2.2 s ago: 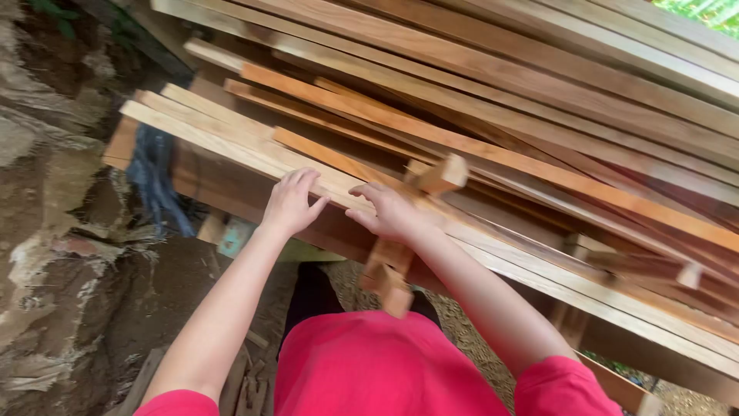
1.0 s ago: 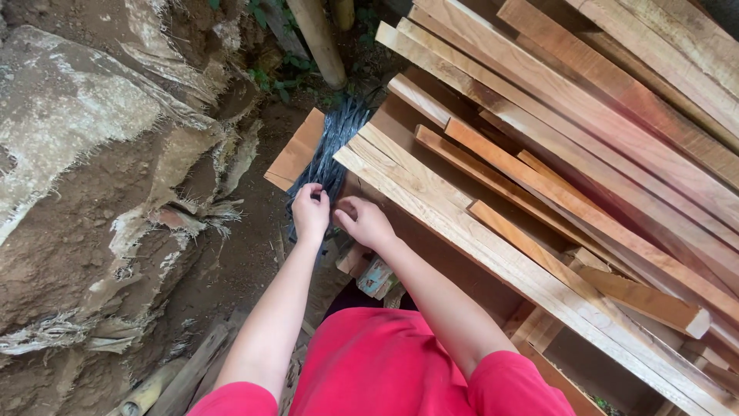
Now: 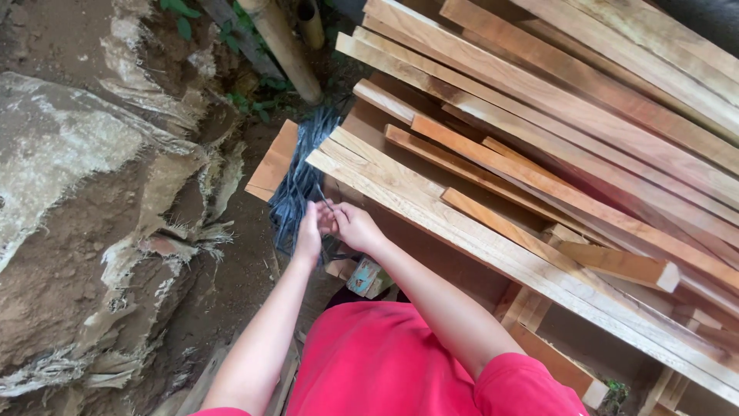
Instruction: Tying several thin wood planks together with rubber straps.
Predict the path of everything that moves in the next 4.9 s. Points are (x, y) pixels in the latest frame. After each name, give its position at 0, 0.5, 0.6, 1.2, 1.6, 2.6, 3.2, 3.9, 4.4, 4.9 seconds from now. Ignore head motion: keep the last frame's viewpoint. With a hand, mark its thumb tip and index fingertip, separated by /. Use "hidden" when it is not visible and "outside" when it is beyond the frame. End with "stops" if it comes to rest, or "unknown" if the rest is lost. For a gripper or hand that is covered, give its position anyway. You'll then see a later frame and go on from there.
black rubber strap: (328, 208) (369, 187) (385, 186) (526, 212) (534, 221) (509, 209) (495, 227) (509, 241) (520, 246) (552, 230)
left hand: (310, 203)/(333, 202) (372, 185)/(377, 181) (376, 185)/(383, 180) (500, 248)/(473, 219) (500, 242)/(468, 214) (453, 273)/(452, 267) (437, 258)/(439, 251) (467, 278)/(479, 291) (522, 283)/(522, 302) (533, 237)/(525, 226)
right hand: (337, 212)/(330, 218) (365, 199)/(359, 185) (382, 190)/(374, 182) (532, 221)/(529, 223) (540, 226)/(537, 229) (509, 210)/(502, 211) (511, 220)/(504, 224) (525, 219)/(514, 212) (544, 234)/(536, 228) (589, 215)/(569, 227)

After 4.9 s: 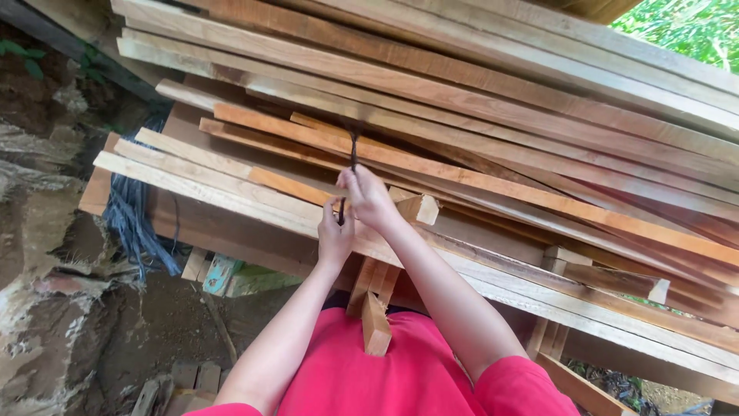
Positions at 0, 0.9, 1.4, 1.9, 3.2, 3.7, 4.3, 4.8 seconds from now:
black rubber strap: (345, 196) (356, 182) (344, 210) (344, 222) stops
left hand: (347, 207)/(340, 198) (354, 216)/(347, 213) (351, 176)/(349, 199) (369, 183)/(360, 180) (349, 215)/(348, 216) (349, 214)/(349, 215) (349, 213)/(348, 215) (348, 216)/(344, 220)
right hand: (347, 175)/(340, 191) (359, 190)/(352, 195) (348, 216)/(353, 222) (347, 216)/(347, 218) (356, 223)/(356, 219) (355, 219)/(359, 219) (357, 216)/(360, 213) (354, 213)/(361, 222)

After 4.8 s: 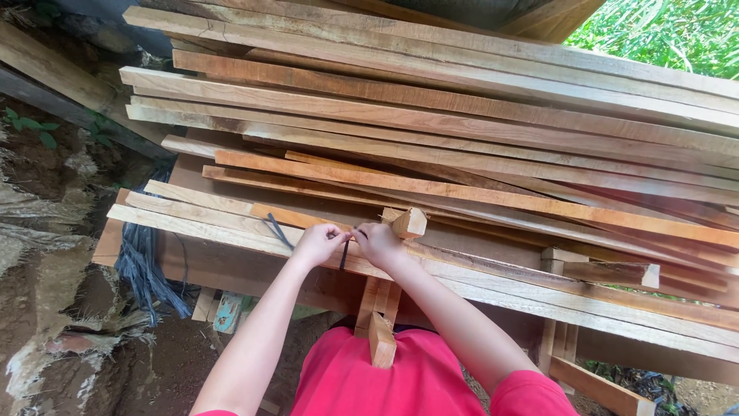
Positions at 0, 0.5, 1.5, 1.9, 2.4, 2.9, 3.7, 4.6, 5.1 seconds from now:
black rubber strap: (346, 242) (346, 245) (343, 234) (344, 236) (348, 226) (345, 224) (345, 237) (344, 237) (351, 224)
left hand: (347, 238)/(344, 242) (346, 251)/(343, 264) (345, 239)/(343, 244) (349, 239)/(348, 237) (351, 223)/(349, 226) (344, 224)/(344, 229) (351, 208)/(356, 214) (344, 218)/(350, 224) (346, 226)/(344, 231)
right hand: (352, 234)/(359, 242) (351, 210)/(358, 220) (348, 231)/(345, 231) (348, 223)/(349, 229) (355, 224)/(352, 225) (348, 207)/(343, 213) (351, 211)/(350, 219) (353, 210)/(348, 218) (358, 203)/(349, 213)

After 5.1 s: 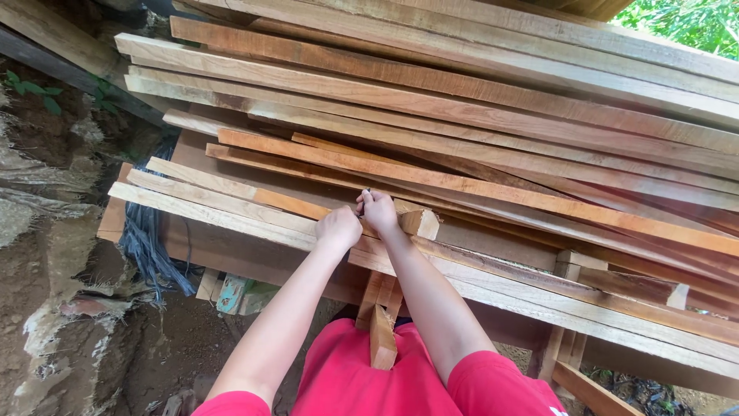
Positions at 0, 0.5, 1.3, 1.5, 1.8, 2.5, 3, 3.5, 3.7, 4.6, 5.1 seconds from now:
black rubber strap: (357, 215) (352, 225) stops
left hand: (351, 218)/(349, 222) (352, 224)/(350, 235) (355, 219)/(349, 227) (357, 221)/(348, 227) (355, 222)/(349, 229) (359, 219)/(349, 226) (352, 224)/(348, 230) (352, 219)/(351, 228) (354, 223)/(351, 232) (355, 230)/(350, 238) (356, 229)/(349, 239)
right hand: (365, 193)/(356, 202) (360, 192)/(354, 206) (358, 212)/(354, 215) (356, 206)/(353, 210) (358, 206)/(357, 209) (354, 206)/(351, 212) (353, 202)/(349, 207) (358, 217)/(360, 219) (358, 211)/(359, 213) (361, 208)/(361, 211) (358, 216)/(359, 219)

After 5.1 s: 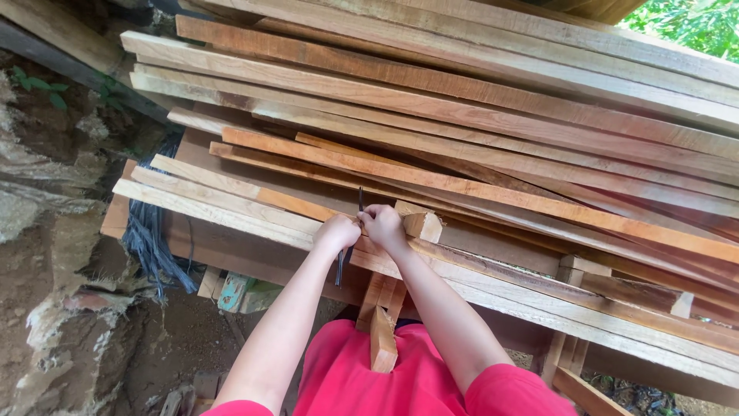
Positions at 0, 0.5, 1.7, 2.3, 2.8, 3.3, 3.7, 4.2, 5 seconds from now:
black rubber strap: (354, 228) (355, 227) (353, 210) (357, 211) (360, 214) (356, 215) stops
left hand: (356, 230)/(350, 239) (360, 229)/(349, 235) (351, 162)/(350, 166) (347, 207)/(349, 204) (356, 205)/(355, 205) (352, 207)/(349, 208) (353, 206)/(351, 206) (354, 206)/(354, 206) (346, 191)/(344, 195)
right hand: (360, 217)/(360, 219) (361, 199)/(355, 203) (352, 201)/(349, 204) (356, 196)/(351, 205) (359, 197)/(354, 203) (359, 206)/(352, 200) (362, 211)/(360, 213) (355, 221)/(361, 218) (362, 224)/(364, 221)

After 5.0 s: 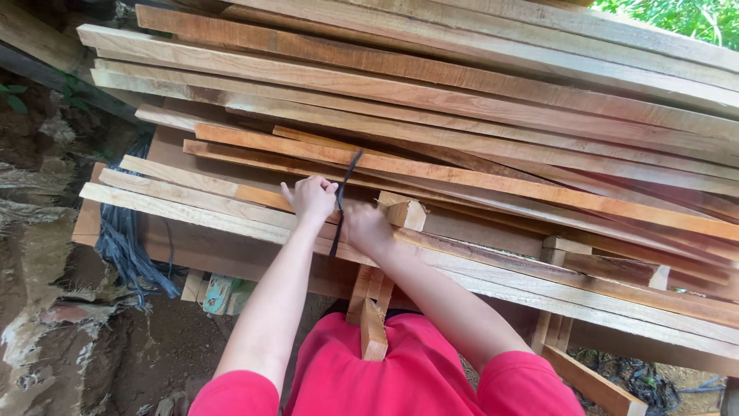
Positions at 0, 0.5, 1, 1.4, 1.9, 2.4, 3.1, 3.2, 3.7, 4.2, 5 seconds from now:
left hand: (332, 187)/(331, 191) (336, 181)/(331, 184) (340, 189)/(341, 196) (337, 184)/(339, 190) (335, 181)/(338, 186) (337, 181)/(328, 170) (365, 230)/(354, 203) (365, 230)/(354, 202) (364, 233)/(352, 208) (227, 246)/(230, 241) (118, 258)/(116, 252)
right hand: (350, 219)/(352, 216) (354, 217)/(351, 218) (351, 208)/(344, 211) (343, 221)/(341, 226) (350, 217)/(342, 226) (381, 232)/(374, 231) (376, 265)/(398, 222) (376, 266)/(398, 222) (389, 260)/(398, 239) (264, 231)/(268, 227) (120, 260)/(128, 257)

